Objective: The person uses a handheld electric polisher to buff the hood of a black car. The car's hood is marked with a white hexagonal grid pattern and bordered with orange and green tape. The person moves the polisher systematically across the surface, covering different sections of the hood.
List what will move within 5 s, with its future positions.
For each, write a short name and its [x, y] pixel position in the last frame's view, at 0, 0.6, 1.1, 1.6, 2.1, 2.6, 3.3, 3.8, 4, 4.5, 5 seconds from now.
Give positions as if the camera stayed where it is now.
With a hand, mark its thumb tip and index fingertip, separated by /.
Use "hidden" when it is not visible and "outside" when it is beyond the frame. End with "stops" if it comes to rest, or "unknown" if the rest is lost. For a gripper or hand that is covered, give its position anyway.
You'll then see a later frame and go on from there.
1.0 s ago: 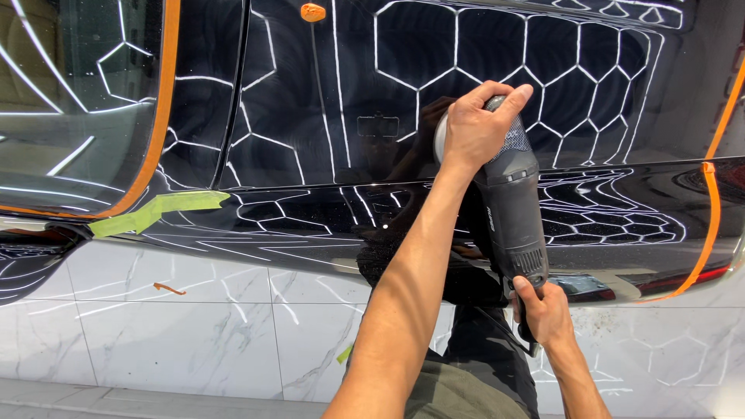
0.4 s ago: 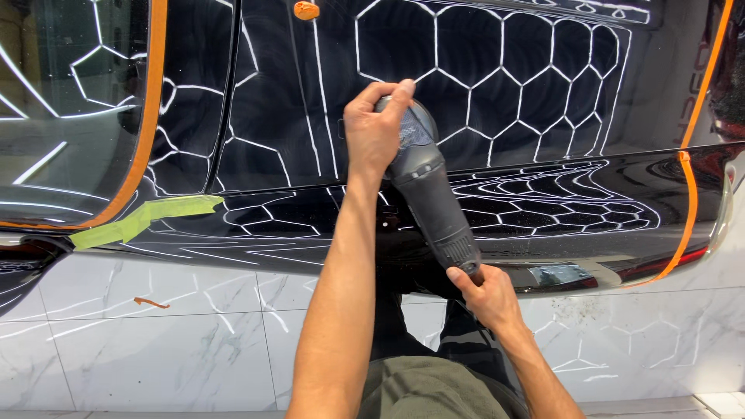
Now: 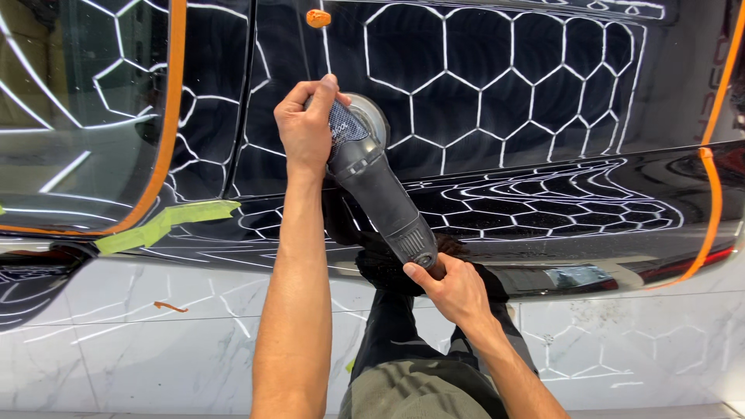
left hand: [331, 77]/[343, 99] [364, 49]/[369, 66] [493, 33]/[492, 59] [589, 27]/[578, 48] [532, 4]/[524, 33] outside/[420, 14] outside outside outside outside outside
right hand: [408, 264]/[430, 287] [431, 256]/[442, 264] [505, 248]/[500, 267] [557, 243]/[541, 268] [520, 229]/[510, 254] [462, 215]/[462, 233] [482, 191]/[480, 216] [446, 165]/[448, 186] [451, 163]/[453, 183] [533, 170]/[518, 190] [606, 180]/[585, 208]

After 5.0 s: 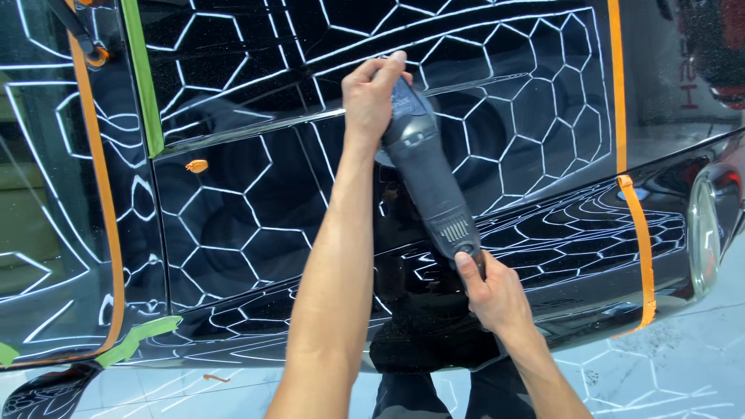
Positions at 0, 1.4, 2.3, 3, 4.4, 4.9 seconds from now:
left hand: [402, 55]/[407, 79] [317, 95]/[328, 106] [413, 74]/[419, 85] [601, 8]/[595, 38] [535, 31]/[533, 45] [617, 17]/[609, 39]
right hand: [462, 254]/[463, 278] [398, 277]/[417, 293] [483, 262]/[496, 287] [598, 224]/[580, 249] [550, 235]/[550, 272] [605, 229]/[574, 260]

